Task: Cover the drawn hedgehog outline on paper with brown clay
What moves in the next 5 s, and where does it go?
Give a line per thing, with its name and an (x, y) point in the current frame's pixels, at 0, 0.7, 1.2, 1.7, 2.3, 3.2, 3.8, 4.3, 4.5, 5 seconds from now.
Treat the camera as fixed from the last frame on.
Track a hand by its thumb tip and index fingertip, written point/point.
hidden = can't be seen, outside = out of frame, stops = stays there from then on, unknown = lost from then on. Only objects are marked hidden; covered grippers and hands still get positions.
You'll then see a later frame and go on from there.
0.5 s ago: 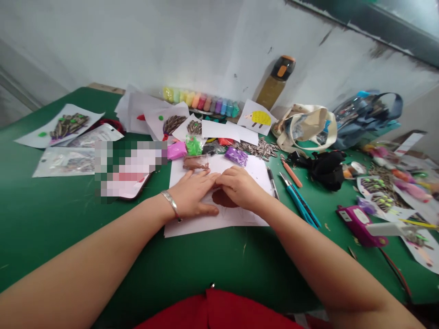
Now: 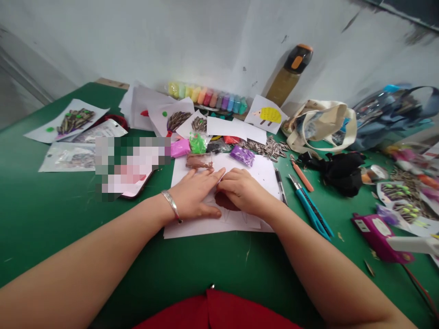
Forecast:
small dark sunflower seed: hidden hidden (234, 176) hidden hidden hidden (233, 208) (234, 211) hidden hidden
left hand: (221, 214)/(227, 171) (221, 213)/(226, 179) (226, 211)/(225, 181) unknown
right hand: (223, 188)/(222, 197) (225, 188)/(221, 194) (241, 176)/(233, 176) (244, 202)/(227, 201) (235, 209)/(223, 206) (240, 209)/(222, 205) (241, 206)/(223, 203) (244, 210)/(227, 207) (245, 209)/(225, 204) (244, 210)/(229, 207)

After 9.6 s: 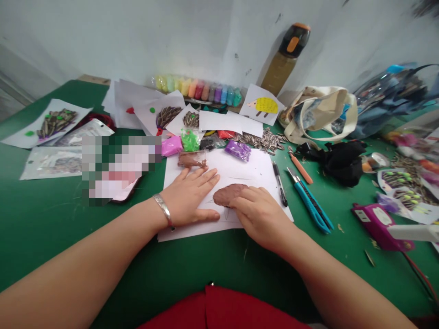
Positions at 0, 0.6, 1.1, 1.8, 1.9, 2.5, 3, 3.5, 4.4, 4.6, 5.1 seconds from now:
right hand: (240, 206)/(220, 204) (235, 207)/(216, 204) (232, 207)/(216, 204) (225, 204)/(215, 204) (224, 204)/(215, 204) (224, 202)/(216, 204) (224, 204)/(217, 205) (224, 205)/(215, 205) (227, 191)/(225, 195) (231, 189)/(227, 192) (235, 187)/(227, 189)

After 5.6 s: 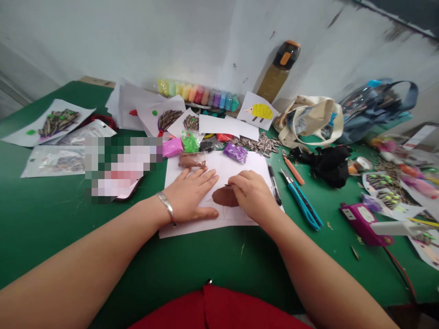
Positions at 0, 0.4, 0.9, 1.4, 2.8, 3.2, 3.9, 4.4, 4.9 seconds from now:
small dark sunflower seed: (228, 186) hidden hidden hidden hidden (254, 175) (247, 185) (249, 189) (249, 190)
right hand: (234, 184)/(227, 186) (239, 182)/(232, 185) (237, 183)/(230, 186) (235, 182)/(230, 185) (241, 181)/(234, 184) (262, 174)/(252, 172) (255, 184)/(247, 187) (258, 188)/(251, 193) (258, 190)/(255, 198)

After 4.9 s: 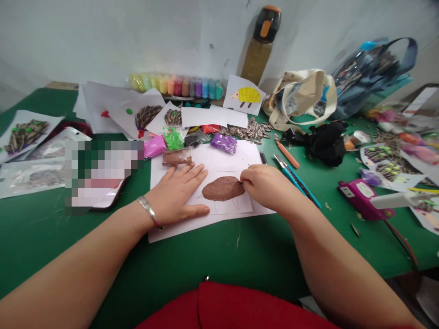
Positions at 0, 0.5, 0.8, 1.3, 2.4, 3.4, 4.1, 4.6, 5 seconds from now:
small dark sunflower seed: (240, 182) (243, 170) (245, 183) hidden hidden hidden hidden hidden hidden
right hand: (248, 181)/(247, 189) (253, 169)/(244, 170) (255, 184)/(244, 185) (258, 201)/(240, 189) (256, 203)/(239, 193) (249, 203)/(227, 190) (249, 198)/(227, 185) (251, 193)/(229, 178) (253, 189)/(231, 176)

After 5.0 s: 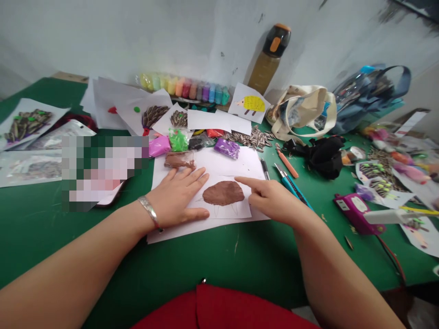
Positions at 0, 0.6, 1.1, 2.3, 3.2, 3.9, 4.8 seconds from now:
right hand: (254, 196)/(233, 181) (252, 197)/(231, 184) (254, 196)/(234, 183) (260, 198)/(237, 186) (259, 198)/(238, 182) (249, 222)/(224, 203) (247, 222)/(225, 202)

